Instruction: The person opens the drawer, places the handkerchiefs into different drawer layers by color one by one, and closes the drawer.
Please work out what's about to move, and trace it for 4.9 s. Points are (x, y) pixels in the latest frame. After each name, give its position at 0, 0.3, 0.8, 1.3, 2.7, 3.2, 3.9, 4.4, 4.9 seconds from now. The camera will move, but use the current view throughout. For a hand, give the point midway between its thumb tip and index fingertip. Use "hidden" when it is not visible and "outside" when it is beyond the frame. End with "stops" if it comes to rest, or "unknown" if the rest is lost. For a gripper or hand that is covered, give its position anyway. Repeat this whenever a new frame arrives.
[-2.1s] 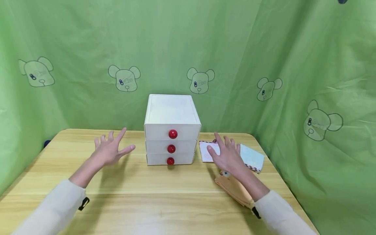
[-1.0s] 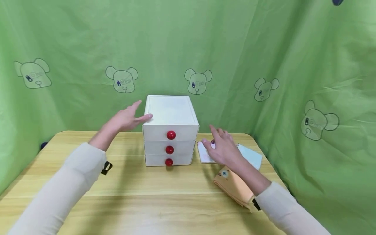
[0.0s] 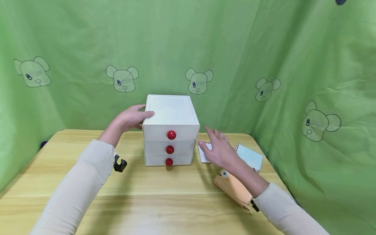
right hand: (212, 133) (211, 134) (205, 141) (195, 143) (180, 137) stops

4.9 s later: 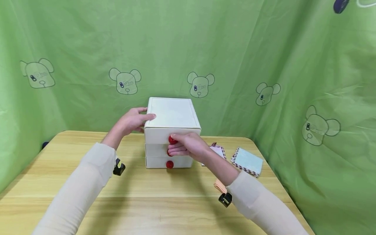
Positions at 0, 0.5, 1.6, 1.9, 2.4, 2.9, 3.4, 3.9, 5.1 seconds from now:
white drawer with red knob: (173, 136) (173, 141) (174, 148) (174, 153) (174, 159) (174, 167) (175, 171) stops
right hand: (179, 138) (179, 142) (180, 150) (180, 156) (180, 164) (181, 172) (181, 176) (181, 176) (220, 145)

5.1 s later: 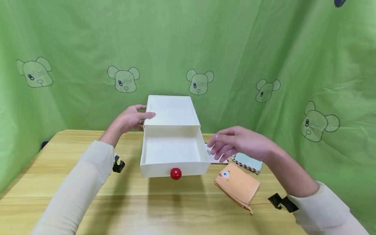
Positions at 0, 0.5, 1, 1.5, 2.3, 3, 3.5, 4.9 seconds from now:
orange bear-face handkerchief: (237, 185) (237, 185) (237, 185) (237, 185) (237, 185) (234, 183) (234, 182) (231, 180)
right hand: (220, 143) (234, 129) (244, 139) (247, 151) (246, 163) (246, 169) stops

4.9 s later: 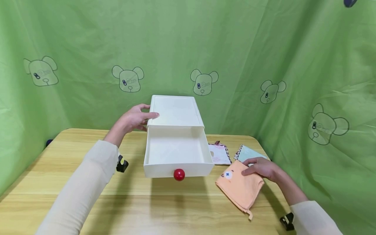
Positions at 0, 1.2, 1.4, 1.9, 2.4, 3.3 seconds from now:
orange bear-face handkerchief: (240, 185) (236, 168) (236, 164) (233, 153) (230, 140) (229, 122)
right hand: (249, 170) (247, 153) (248, 150) (246, 140) (245, 129) (245, 110)

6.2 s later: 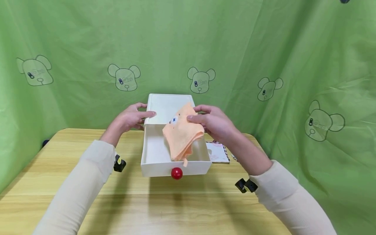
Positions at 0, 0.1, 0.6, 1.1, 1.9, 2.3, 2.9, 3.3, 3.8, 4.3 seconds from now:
orange bear-face handkerchief: (183, 133) (181, 133) (172, 134) (169, 135) (183, 140) (185, 142) (181, 142) (175, 143) (171, 143) (177, 144)
right hand: (197, 117) (195, 117) (184, 120) (181, 122) (200, 128) (204, 132) (201, 134) (196, 136) (191, 139) (199, 141)

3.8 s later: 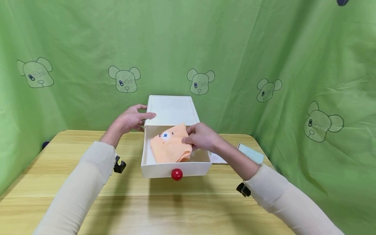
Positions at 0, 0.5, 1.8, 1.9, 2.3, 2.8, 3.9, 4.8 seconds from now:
orange bear-face handkerchief: (171, 144) (177, 146) (178, 146) (178, 146) (179, 148) stops
right hand: (191, 140) (199, 142) (202, 132) (200, 132) (195, 139) (190, 146) (188, 145) (192, 177)

